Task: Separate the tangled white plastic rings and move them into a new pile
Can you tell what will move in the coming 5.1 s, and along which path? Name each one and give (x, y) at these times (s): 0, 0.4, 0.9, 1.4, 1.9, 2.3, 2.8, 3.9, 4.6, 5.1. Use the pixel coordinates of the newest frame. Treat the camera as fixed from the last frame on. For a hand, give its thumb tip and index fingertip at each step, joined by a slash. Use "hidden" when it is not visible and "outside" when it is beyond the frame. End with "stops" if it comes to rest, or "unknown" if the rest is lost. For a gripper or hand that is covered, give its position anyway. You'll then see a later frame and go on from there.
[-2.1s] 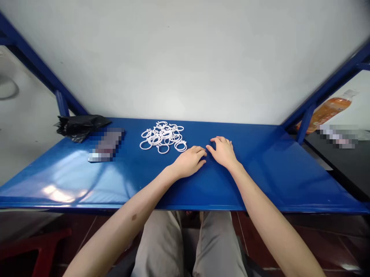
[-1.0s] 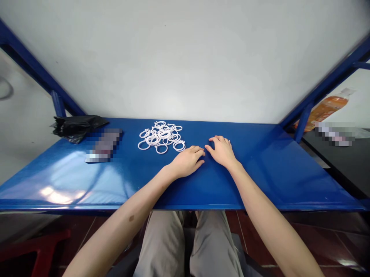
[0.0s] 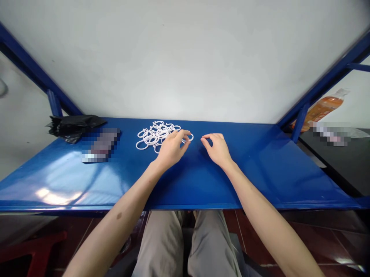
white plastic ring: (187, 138) (195, 141) (194, 146) (207, 141) (214, 141) (220, 141) stops
white plastic ring: hidden hidden hidden hidden (196, 142) (197, 144) (195, 148) (220, 142) stops
white plastic ring: hidden hidden hidden hidden hidden hidden hidden (176, 141) (196, 143) (193, 147)
left hand: (188, 141)/(191, 136) (193, 142)/(194, 139) (190, 142)/(193, 144) (192, 146)/(188, 145) (200, 147)/(197, 149) (194, 141)/(194, 141) (193, 144)/(194, 146) (180, 140)/(179, 143) (191, 139)/(192, 141) (189, 142)/(190, 146)
right hand: (203, 139)/(201, 139) (198, 140)/(197, 140) (195, 142)/(195, 146) (210, 137)/(205, 137) (204, 136)/(200, 141) (198, 141)/(197, 145) (195, 144)/(198, 148) (219, 132)/(217, 133) (198, 140)/(198, 137) (194, 146)/(192, 147)

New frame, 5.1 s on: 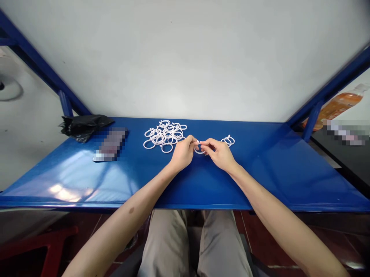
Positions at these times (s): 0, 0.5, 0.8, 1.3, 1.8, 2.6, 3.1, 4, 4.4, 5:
white plastic ring: (200, 147) (227, 137) (223, 136) (223, 136) (223, 136) (223, 136) hidden hidden hidden hidden
white plastic ring: hidden hidden (190, 138) (204, 138) (200, 145) (229, 137) hidden hidden hidden hidden
white plastic ring: hidden hidden hidden (191, 132) (191, 132) (193, 141) (199, 142) (205, 143) (230, 137) hidden
left hand: (196, 141)/(197, 146) (187, 143)/(186, 145) (192, 140)/(192, 142) (200, 141)/(199, 140) (194, 142)/(198, 144) (192, 145)/(196, 141) (198, 143)/(200, 144) (196, 141)/(197, 138) (176, 139)/(177, 138) (184, 134)/(189, 130)
right hand: (201, 146)/(199, 146) (232, 132)/(231, 131) (229, 131)/(228, 129) (208, 138)/(207, 133) (203, 145)/(200, 144) (232, 134)/(232, 132) (212, 139)/(207, 134) (208, 139)/(204, 139) (234, 132)/(233, 129) (231, 130)/(229, 128)

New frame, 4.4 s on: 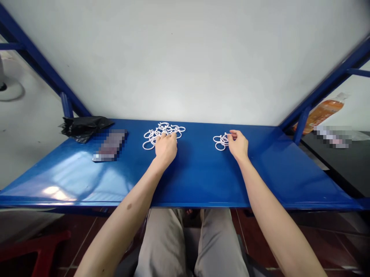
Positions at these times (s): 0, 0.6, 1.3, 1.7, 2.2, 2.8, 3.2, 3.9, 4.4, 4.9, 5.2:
white plastic ring: hidden (188, 139) (195, 148) (213, 139) (225, 139) hidden hidden hidden hidden hidden hidden
white plastic ring: hidden hidden hidden hidden hidden (196, 144) (196, 145) (201, 145) (226, 139) (226, 140) hidden
left hand: (174, 141)/(175, 140) (182, 136)/(187, 132) (194, 145)/(197, 145) (188, 141)/(190, 139) (178, 139)/(178, 141) (200, 150)/(201, 149) (193, 143)/(195, 142) (196, 145)/(196, 136) (185, 144)/(181, 144) (185, 144)/(183, 141) (182, 145)/(182, 143)
right hand: (230, 135)/(229, 132) (226, 132)/(225, 130) (198, 148)/(197, 151) (215, 136)/(212, 135) (227, 134)/(224, 132) (198, 142)/(198, 143) (200, 143)/(198, 142) (201, 143)/(197, 143) (232, 137)/(229, 137) (231, 138)/(229, 138) (232, 135)/(231, 132)

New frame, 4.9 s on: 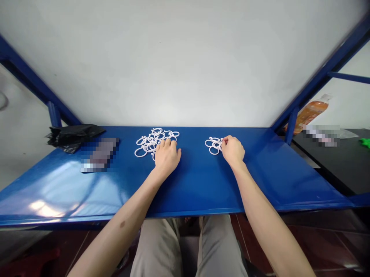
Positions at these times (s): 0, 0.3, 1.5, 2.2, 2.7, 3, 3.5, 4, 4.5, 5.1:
white plastic ring: hidden hidden (191, 147) (191, 152) (222, 141) hidden hidden hidden hidden hidden
white plastic ring: hidden hidden hidden hidden hidden hidden (192, 142) (194, 146) (191, 150) (209, 143)
left hand: (179, 149)/(177, 146) (176, 150)/(176, 149) (186, 147)/(188, 144) (188, 150)/(191, 150) (170, 144)/(168, 141) (173, 146)/(172, 147) (188, 150)/(190, 148) (190, 149)/(191, 148) (187, 149)/(190, 147) (179, 147)/(179, 139)
right hand: (225, 141)/(223, 141) (225, 138)/(224, 135) (195, 148)/(194, 146) (195, 150)/(192, 151) (224, 138)/(221, 135) (221, 142)/(219, 141) (206, 141)/(204, 143) (199, 146)/(199, 146) (195, 149)/(193, 149) (211, 139)/(208, 139)

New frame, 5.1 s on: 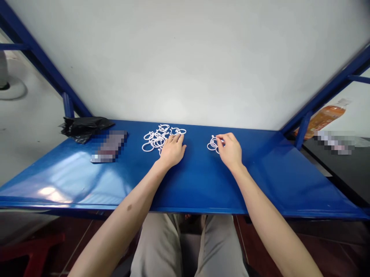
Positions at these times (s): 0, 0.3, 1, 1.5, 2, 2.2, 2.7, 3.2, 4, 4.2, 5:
white plastic ring: hidden (189, 152) (190, 154) (191, 154) (194, 150) (195, 147) (196, 146) (196, 151) (230, 143) hidden hidden
white plastic ring: hidden (189, 144) (190, 145) (187, 144) (182, 145) (182, 145) (183, 145) (183, 145) (187, 141) (194, 142) (198, 150)
left hand: (185, 145)/(185, 137) (193, 150)/(194, 147) (188, 147)/(188, 146) (187, 147)/(189, 147) (186, 143)/(186, 145) (192, 142)/(193, 145) (194, 141)/(195, 143) (192, 147)/(195, 149) (187, 141)/(188, 142) (192, 147)/(194, 148) (196, 146)/(197, 149)
right hand: (218, 138)/(215, 138) (229, 139)/(226, 139) (211, 142)/(208, 143) (192, 160)/(193, 158) (196, 156)/(197, 155) (196, 154)/(197, 151) (200, 146)/(198, 143) (199, 149)/(195, 150) (230, 138)/(228, 139) (211, 141)/(210, 139) (199, 148)/(198, 147)

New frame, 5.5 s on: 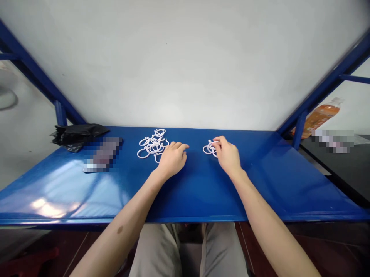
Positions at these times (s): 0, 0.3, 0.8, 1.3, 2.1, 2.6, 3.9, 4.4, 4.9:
white plastic ring: hidden (179, 156) (185, 155) (183, 148) (198, 154) (194, 157) hidden hidden hidden
white plastic ring: hidden hidden hidden hidden hidden hidden (186, 157) (193, 152) (195, 155)
left hand: (184, 152)/(189, 149) (175, 153)/(180, 151) (185, 149)/(186, 150) (185, 150)/(188, 143) (195, 153)/(195, 154) (191, 153)/(193, 159) (181, 154)/(185, 152) (189, 150)/(189, 150) (191, 152)/(196, 151)
right hand: (214, 143)/(212, 141) (232, 146)/(230, 145) (227, 149)/(225, 146) (225, 145)/(223, 143) (200, 150)/(199, 151) (195, 155)/(193, 158) (212, 142)/(210, 141) (197, 152)/(196, 152) (198, 153)/(196, 154)

